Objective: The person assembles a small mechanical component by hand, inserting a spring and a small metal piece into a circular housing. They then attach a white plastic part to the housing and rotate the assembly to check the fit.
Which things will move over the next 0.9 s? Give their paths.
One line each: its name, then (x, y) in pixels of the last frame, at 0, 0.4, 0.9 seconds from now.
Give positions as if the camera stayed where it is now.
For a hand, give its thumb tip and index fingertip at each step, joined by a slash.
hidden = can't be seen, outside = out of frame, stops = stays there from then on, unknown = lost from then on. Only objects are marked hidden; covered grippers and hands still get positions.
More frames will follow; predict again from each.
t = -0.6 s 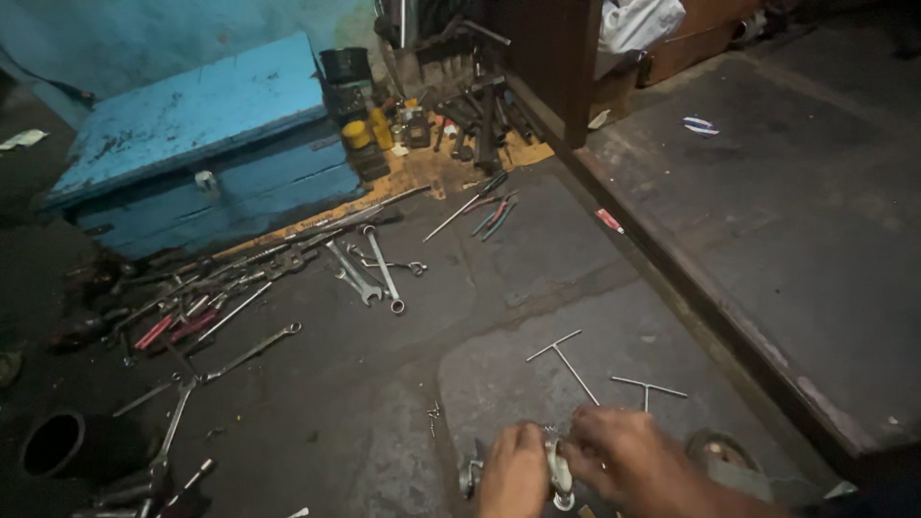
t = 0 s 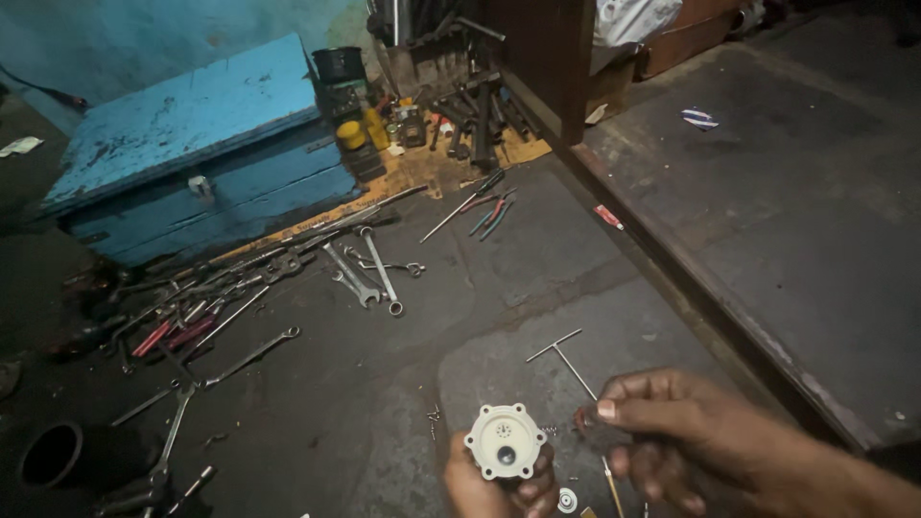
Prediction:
white circular housing: (505, 442) (521, 459) (456, 440)
left hand: (476, 425)/(525, 430) (487, 427)/(528, 415) (428, 432)/(445, 428)
right hand: (608, 417)/(609, 432) (619, 402)/(597, 403) (647, 398)/(612, 391)

